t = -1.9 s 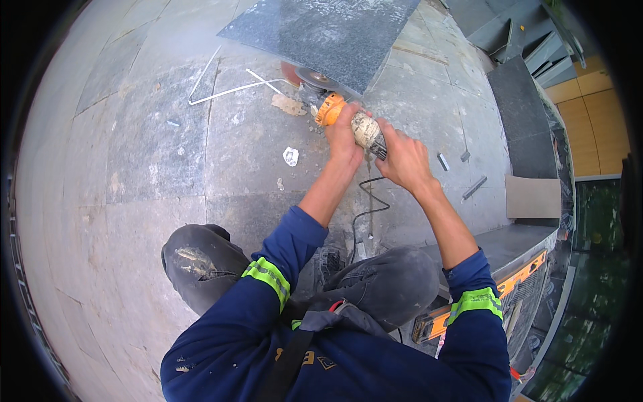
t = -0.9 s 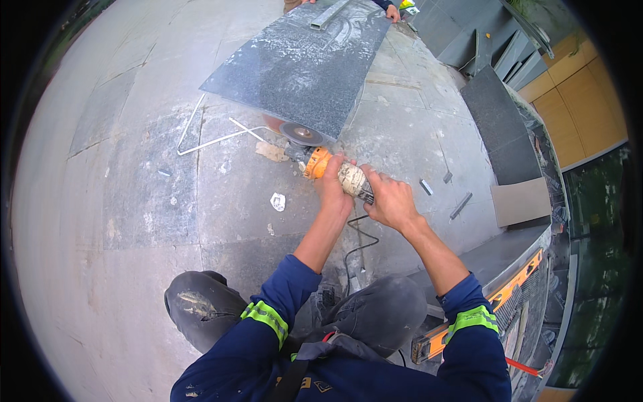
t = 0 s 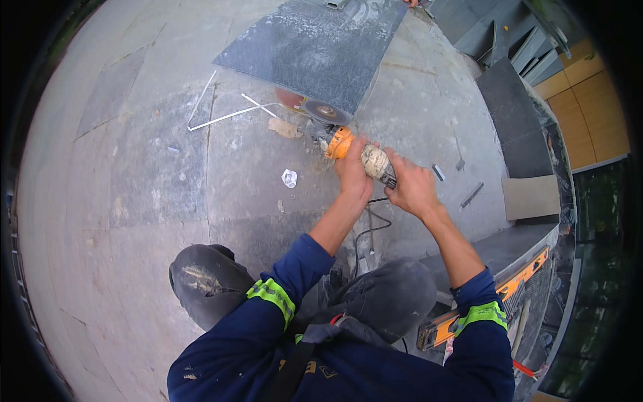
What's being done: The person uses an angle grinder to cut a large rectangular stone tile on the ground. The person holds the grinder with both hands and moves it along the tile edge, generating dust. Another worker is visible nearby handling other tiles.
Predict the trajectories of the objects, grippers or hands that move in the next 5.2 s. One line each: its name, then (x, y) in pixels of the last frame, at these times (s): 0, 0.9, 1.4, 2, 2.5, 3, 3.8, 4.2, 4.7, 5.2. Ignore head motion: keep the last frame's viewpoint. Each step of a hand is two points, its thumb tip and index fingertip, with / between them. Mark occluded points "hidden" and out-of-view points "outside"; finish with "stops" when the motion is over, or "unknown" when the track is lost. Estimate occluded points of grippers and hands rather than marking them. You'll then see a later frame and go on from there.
orange corded angle grinder: (351, 149) (336, 137) (349, 147) (333, 135) (351, 149) (338, 135) (350, 150) (341, 141) (345, 144) (348, 146)
left hand: (363, 137)/(360, 137) (349, 126)/(348, 126) (362, 136)/(360, 135) (345, 122)/(344, 124) (364, 137)/(362, 137) (349, 123)/(348, 124) (364, 139)/(362, 138) (354, 129)/(352, 129) (357, 131)/(355, 131) (361, 135)/(359, 134)
right hand: (391, 189)/(389, 151) (378, 178)/(376, 140) (389, 186)/(387, 147) (375, 175)/(372, 139) (393, 189)/(390, 152) (378, 173)/(375, 138) (391, 192)/(389, 153) (383, 180)/(379, 144) (384, 185)/(382, 148) (388, 186)/(386, 149)

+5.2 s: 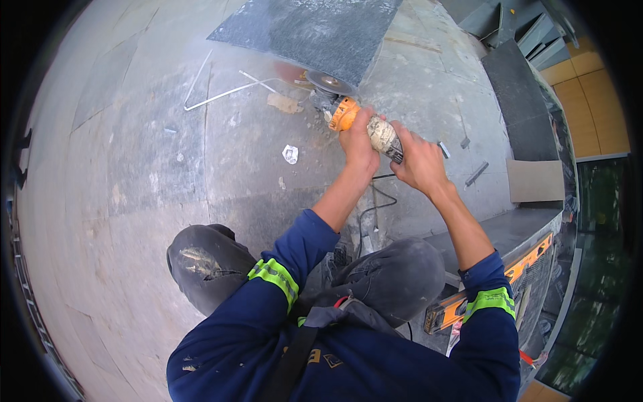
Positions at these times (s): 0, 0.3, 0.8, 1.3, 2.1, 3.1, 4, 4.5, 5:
orange corded angle grinder: (356, 121) (346, 112) (361, 126) (350, 117) (362, 126) (362, 126) (343, 112) (355, 120) (345, 112)
left hand: (369, 109)/(366, 108) (359, 100)/(357, 99) (375, 113)/(372, 112) (364, 104)/(361, 105) (378, 113)/(375, 114) (376, 114)/(373, 114) (358, 100)/(357, 102) (370, 109)/(369, 110) (357, 98)/(358, 102)

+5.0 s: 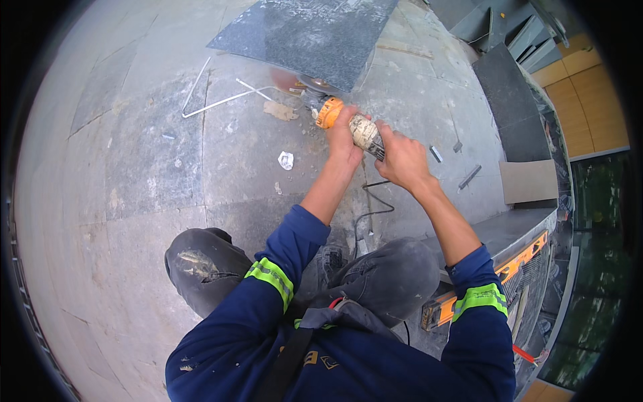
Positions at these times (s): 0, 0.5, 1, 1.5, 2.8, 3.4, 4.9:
orange corded angle grinder: (341, 119) (353, 128) (341, 119) (353, 129) stops
left hand: (353, 106)/(353, 109) (367, 117)/(365, 118) (355, 108)/(355, 109) (367, 117)/(366, 119) stops
right hand: (382, 160)/(380, 124) (396, 171)/(394, 133) (386, 161)/(383, 125) (396, 173)/(395, 134) stops

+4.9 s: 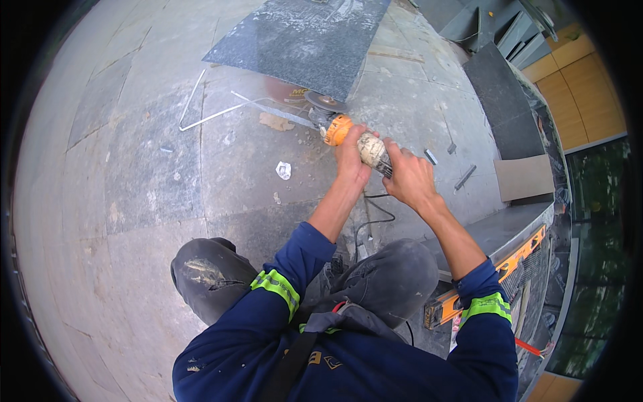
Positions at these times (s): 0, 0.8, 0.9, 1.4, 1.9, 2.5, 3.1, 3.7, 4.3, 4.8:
orange corded angle grinder: (349, 136) (355, 140) (356, 143) (240, 160) (222, 118) (568, 83) (555, 69) hidden hidden hidden
left hand: (363, 125)/(362, 126) (370, 130)/(369, 130) (367, 132)/(367, 133) (243, 144)/(247, 147) (250, 100)/(254, 110) (580, 97)/(563, 99) (573, 83)/(555, 88) unknown
right hand: (391, 177)/(389, 141) (395, 182)/(395, 146) (396, 183)/(393, 145) (295, 176)/(276, 143) (318, 179)/(302, 107) (614, 161)/(593, 134) (595, 113)/(580, 110) unknown

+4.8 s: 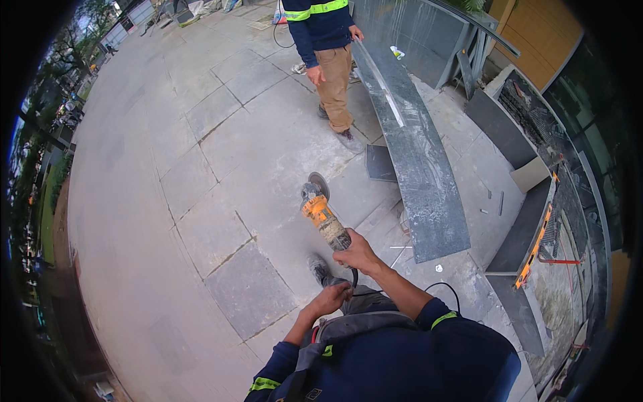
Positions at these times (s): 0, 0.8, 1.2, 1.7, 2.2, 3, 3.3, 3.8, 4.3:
orange corded angle grinder: (323, 216) (190, 102) (209, 62) (258, 29) (295, 42) (315, 55) (315, 57) (313, 56) (309, 51)
left hand: (348, 291)/(349, 290) (185, 144)/(189, 145) (194, 93)/(198, 93) (240, 50)/(244, 51) (289, 44)/(293, 49) (319, 53)/(319, 56) (319, 55)/(318, 59) (316, 55)/(316, 58) (313, 54)/(312, 55)
right hand: (333, 258)/(335, 241) (187, 122)/(194, 117) (202, 75)/(209, 72) (247, 36)/(255, 36) (285, 40)/(295, 43) (312, 53)/(321, 55) (311, 53)/(319, 56) (306, 52)/(316, 55) (299, 52)/(311, 54)

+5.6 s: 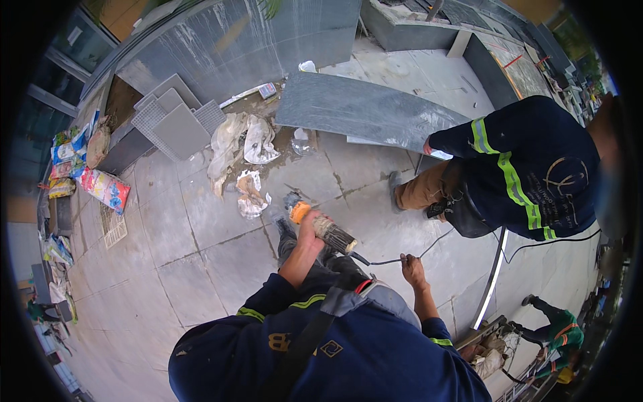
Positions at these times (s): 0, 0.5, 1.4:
orange corded angle grinder: (314, 221) (330, 209) (347, 143)
left hand: (317, 210)/(320, 212) (332, 197)/(333, 199) (352, 131)/(353, 135)
right hand: (401, 254)/(404, 262) (411, 246)/(412, 254) (419, 199)/(421, 203)

